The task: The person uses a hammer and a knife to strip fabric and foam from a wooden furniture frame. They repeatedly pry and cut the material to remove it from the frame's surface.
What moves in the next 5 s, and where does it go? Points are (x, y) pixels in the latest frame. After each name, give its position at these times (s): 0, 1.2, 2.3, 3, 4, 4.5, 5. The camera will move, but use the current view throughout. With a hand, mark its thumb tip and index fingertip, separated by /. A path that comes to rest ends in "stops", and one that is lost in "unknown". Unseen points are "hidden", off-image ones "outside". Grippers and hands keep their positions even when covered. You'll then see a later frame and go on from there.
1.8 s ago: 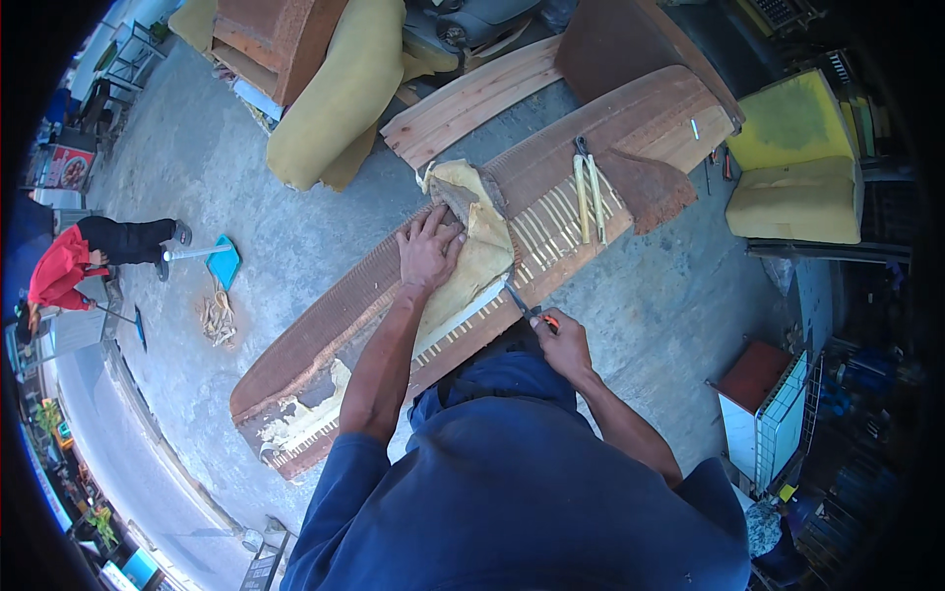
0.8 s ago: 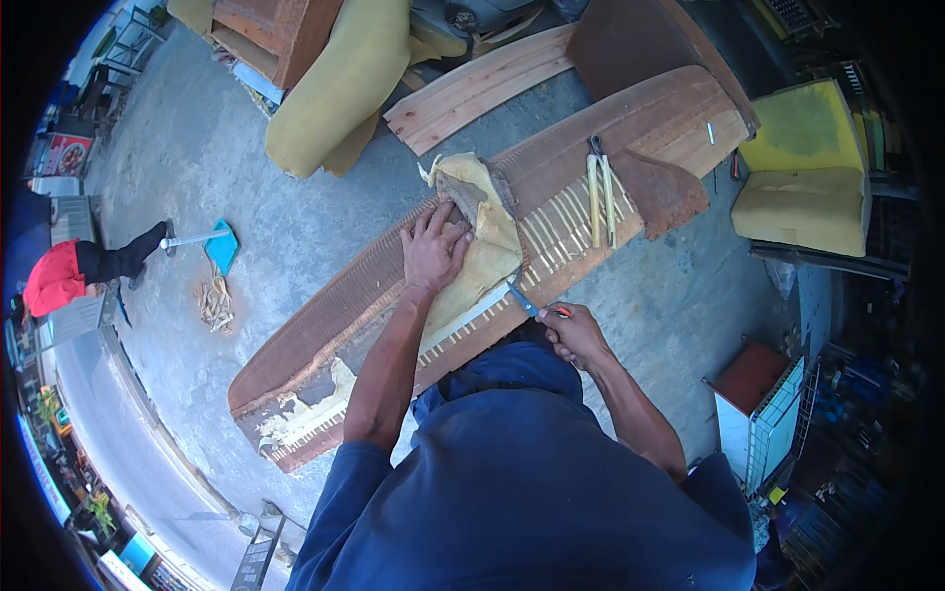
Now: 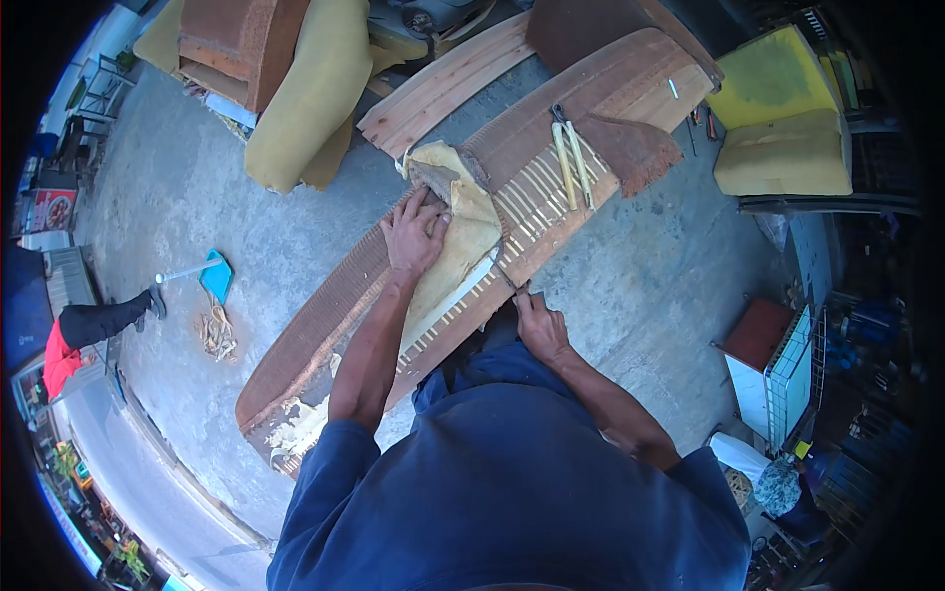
orange-handled scissors: (515, 288) (504, 303) (501, 310) (494, 300) stops
left hand: (447, 218)/(440, 206) (427, 237)/(411, 226) stops
right hand: (519, 305)/(523, 298) (509, 304)/(513, 308) (504, 312)/(505, 319) (504, 315)/(504, 306) (494, 303)/(501, 312) stops

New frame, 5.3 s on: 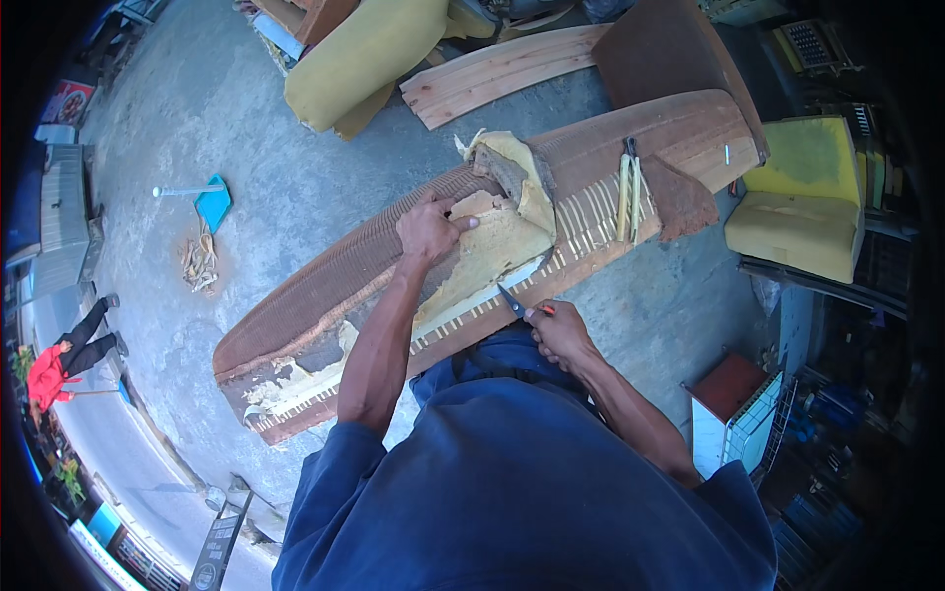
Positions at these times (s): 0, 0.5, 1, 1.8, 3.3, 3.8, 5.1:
orange-handled scissors: (524, 310) (521, 310) (520, 315) (512, 311) (524, 314) (514, 317) (593, 156)
right hand: (527, 311)/(532, 324) (529, 330)/(531, 322) (525, 325)/(529, 321) (520, 330)/(521, 323) (527, 319)/(528, 324) (518, 323)/(522, 317) (599, 213)/(628, 190)

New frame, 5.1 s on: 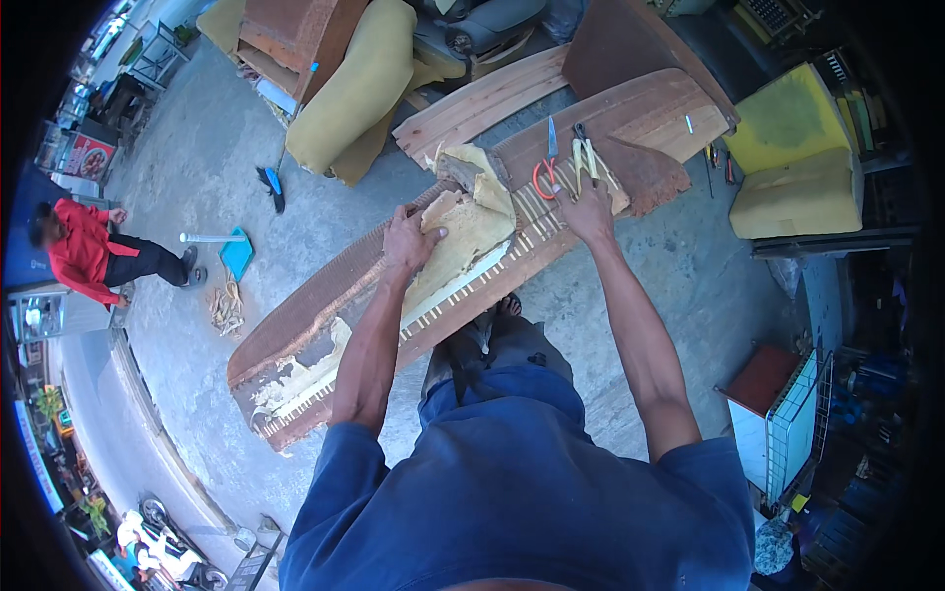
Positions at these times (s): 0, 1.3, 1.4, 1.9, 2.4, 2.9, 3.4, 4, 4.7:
pincers with long cream handles: (585, 165) (509, 299) (501, 293) (501, 298) (525, 329) (506, 305) (500, 302) (536, 332) (505, 291)
left hand: (448, 232)/(428, 213) (460, 232)/(448, 223) (459, 232)/(448, 223) (457, 232)/(445, 224) (455, 238)/(440, 226) (456, 237)/(442, 226) (457, 235)/(444, 223) (453, 237)/(436, 225) (458, 234)/(444, 224)
right hand: (562, 198)/(587, 172) (525, 314)/(523, 285) (517, 305)/(520, 283) (501, 314)/(524, 315) (529, 349)/(537, 340) (512, 332)/(514, 301) (503, 316)/(522, 309) (542, 358)/(546, 335) (520, 296)/(522, 298)

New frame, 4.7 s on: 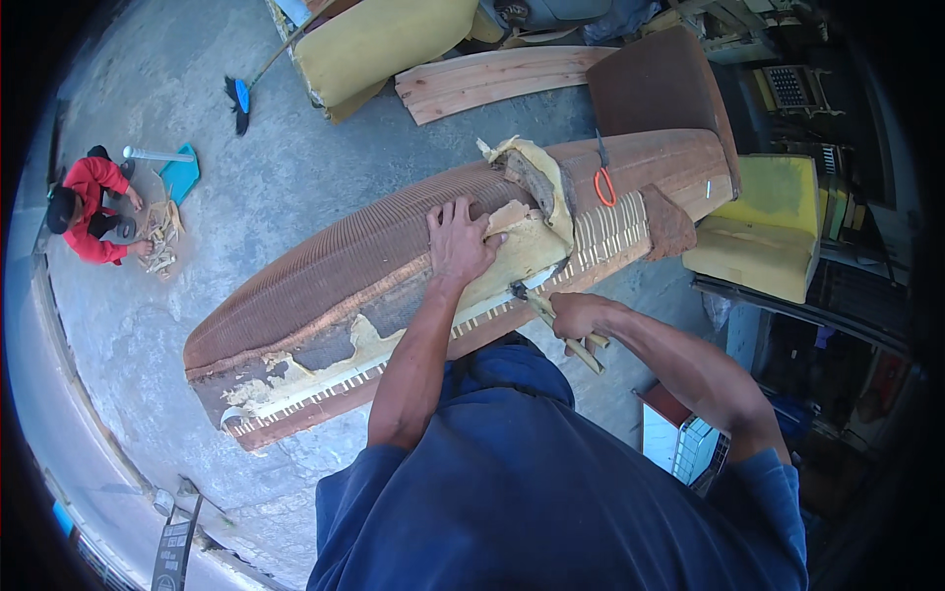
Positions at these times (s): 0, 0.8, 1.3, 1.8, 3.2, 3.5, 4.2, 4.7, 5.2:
pincers with long cream handles: (555, 321) (535, 327) (586, 307) (578, 307) (558, 307) (561, 305) (570, 317) (572, 326) (596, 298)
right hand: (565, 326)/(556, 322) (543, 347)/(548, 340) (588, 315)/(587, 314) (570, 312)/(576, 315) (554, 317)/(559, 307) (557, 316)/(563, 303) (559, 311)/(570, 313) (566, 330)/(562, 319) (573, 296)/(591, 307)

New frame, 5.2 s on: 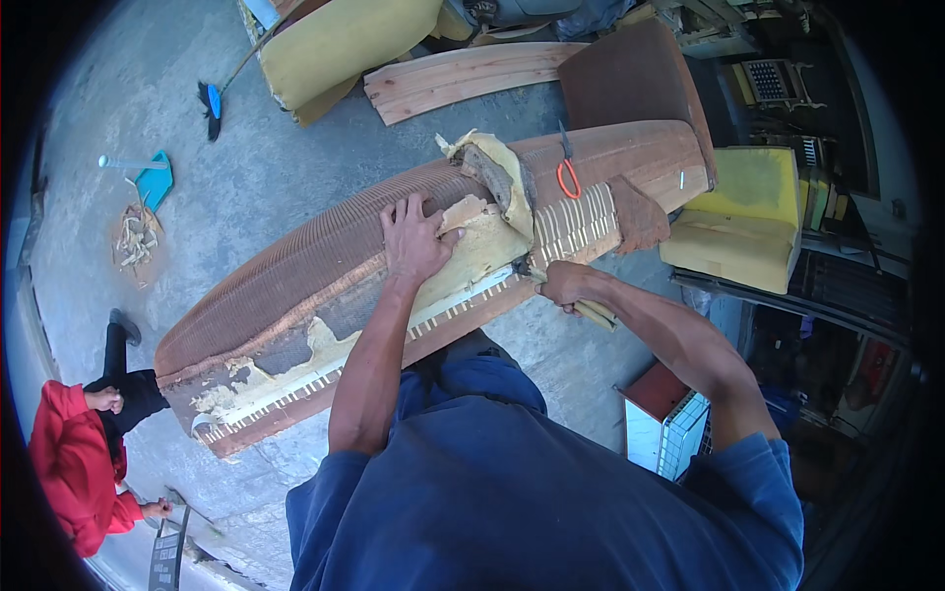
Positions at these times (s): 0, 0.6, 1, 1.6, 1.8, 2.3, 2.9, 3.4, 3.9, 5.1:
pincers with long cream handles: (561, 293) (518, 329) (539, 311) (502, 263) (525, 236) (523, 288) (483, 318) (487, 344) (483, 414) (374, 400)
long white edging strip: (413, 318) (413, 318) (413, 318) (395, 352) (375, 360) (338, 375) (323, 374) (323, 374) (323, 374) (302, 365)
left hand: (459, 234)/(442, 216) (446, 235)/(429, 215) (494, 277)/(493, 264) (474, 287)/(469, 281) (428, 326)/(421, 324) (389, 342)/(381, 320) (323, 308)/(310, 296) (244, 354)/(227, 345) (237, 333)/(218, 321) (243, 392)/(250, 393)
right hand: (537, 291)/(557, 301) (514, 332)/(520, 319) (532, 313)/(538, 297) (492, 257)/(501, 244) (515, 243)/(522, 229) (511, 282)/(508, 274) (471, 324)/(472, 303) (473, 353)/(473, 323) (470, 417)/(470, 407) (360, 412)/(360, 381)

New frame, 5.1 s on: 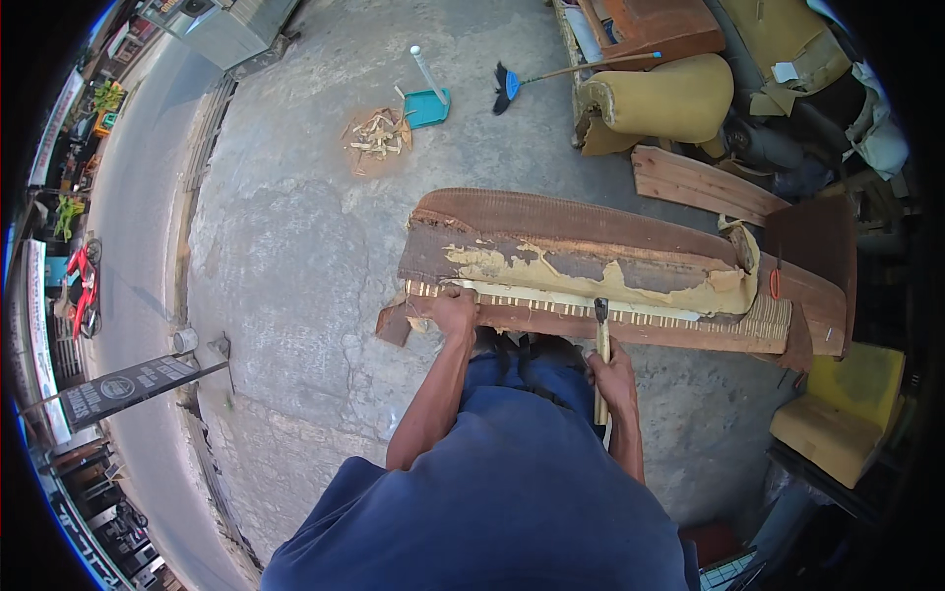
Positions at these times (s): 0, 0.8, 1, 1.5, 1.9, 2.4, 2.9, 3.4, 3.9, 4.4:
pincers with long cream handles: (602, 355) (647, 328) (666, 336) (688, 355) (692, 353) (683, 393) (672, 402) (673, 394) (663, 365) (648, 378)
long white edging strip: (554, 297) (542, 299) (541, 298) (548, 301) (631, 358) (673, 404) stops
left hand: (465, 289)/(467, 295) (442, 292)/(442, 294) (447, 280)/(450, 284) (460, 266)/(464, 282) (679, 313)/(674, 325) (672, 323)/(684, 317) (677, 309)/(683, 309) (668, 302)/(685, 291) (668, 311)/(679, 301) (672, 313)/(675, 300)
right hand: (589, 355)/(596, 336) (636, 328)/(640, 310) (657, 336)/(661, 320) (684, 349)/(687, 338) (687, 347)/(691, 336) (683, 385)/(688, 380) (673, 393)/(679, 391) (672, 384)/(672, 378) (661, 366)/(676, 345) (646, 378)/(658, 363)

